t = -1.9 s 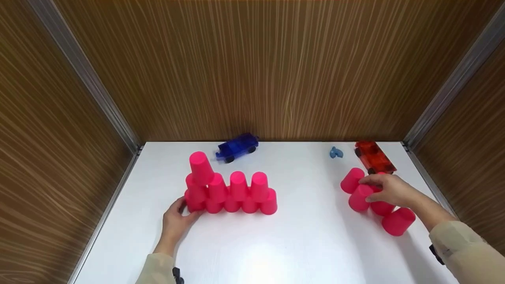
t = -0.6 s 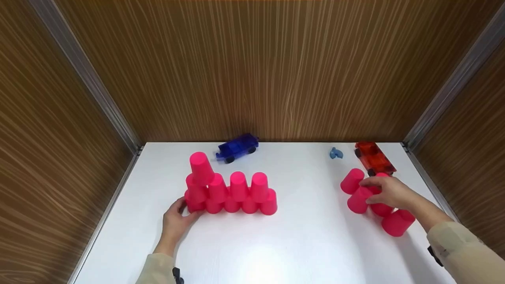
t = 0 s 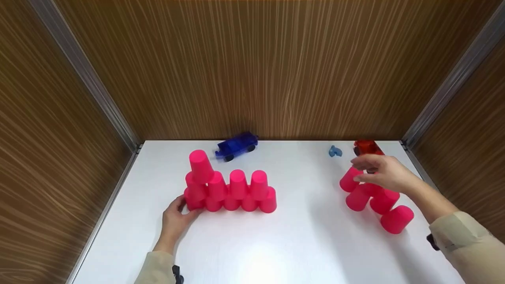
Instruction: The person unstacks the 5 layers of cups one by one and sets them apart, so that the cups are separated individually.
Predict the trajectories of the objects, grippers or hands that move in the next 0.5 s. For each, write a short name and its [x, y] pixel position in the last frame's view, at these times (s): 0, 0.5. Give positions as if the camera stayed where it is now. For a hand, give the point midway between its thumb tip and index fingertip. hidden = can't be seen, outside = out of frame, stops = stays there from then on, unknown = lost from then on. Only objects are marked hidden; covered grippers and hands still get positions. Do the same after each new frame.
right hand: [357, 170] [293, 151]

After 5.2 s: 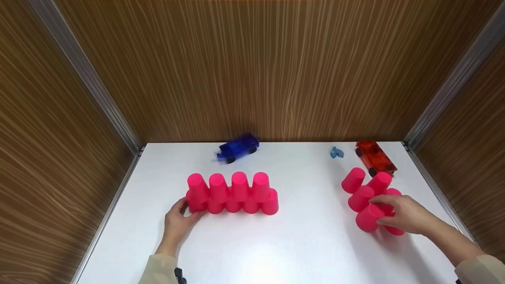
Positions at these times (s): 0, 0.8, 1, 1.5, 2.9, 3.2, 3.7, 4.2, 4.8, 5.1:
pink plastic cup: [260, 187] [260, 187] [260, 187] [260, 187] [260, 187] [261, 186] [302, 171] [325, 174] [328, 179] [328, 178]
right hand: [377, 213] [374, 214] [374, 214] [370, 200] [264, 177] [263, 178] [306, 163] [330, 166] [332, 171] [332, 172]

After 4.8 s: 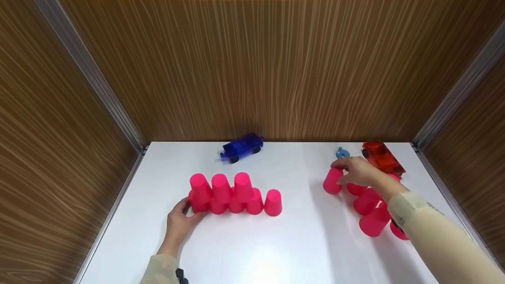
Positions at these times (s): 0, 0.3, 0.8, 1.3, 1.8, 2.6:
right hand: [338, 173] [337, 173] [338, 173] [339, 168] [311, 159] [245, 175]

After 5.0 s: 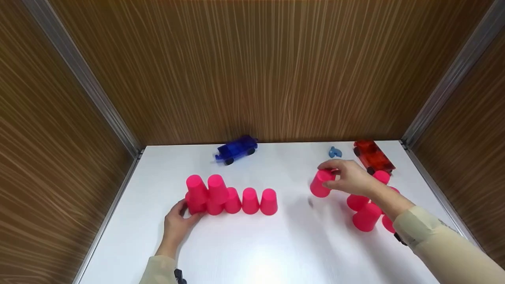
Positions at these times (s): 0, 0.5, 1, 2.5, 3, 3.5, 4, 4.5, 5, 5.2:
pink plastic cup: [321, 183] [331, 192] [332, 195] stops
pink plastic cup: [218, 189] [218, 189] [218, 189] [218, 189] [218, 189] [218, 189] [218, 189] [218, 187] [255, 179] [273, 179]
right hand: [325, 176] [336, 184] [336, 186] [337, 184] [300, 169] [232, 170] [217, 177] [220, 178] [258, 170] [277, 171]

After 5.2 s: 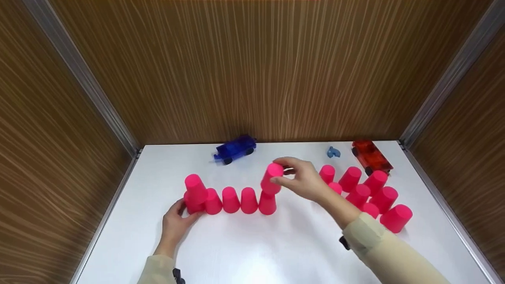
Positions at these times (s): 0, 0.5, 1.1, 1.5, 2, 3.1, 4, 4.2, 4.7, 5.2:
pink plastic cup: [271, 178] [307, 191] [328, 207] [333, 213] stops
right hand: [276, 170] [313, 184] [334, 199] [339, 205] [339, 207] [337, 210] [332, 189] [310, 177] [230, 160] [197, 167]

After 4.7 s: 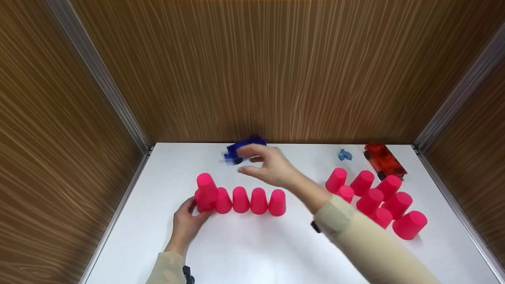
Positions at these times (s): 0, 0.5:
right hand: [243, 160] [209, 167]

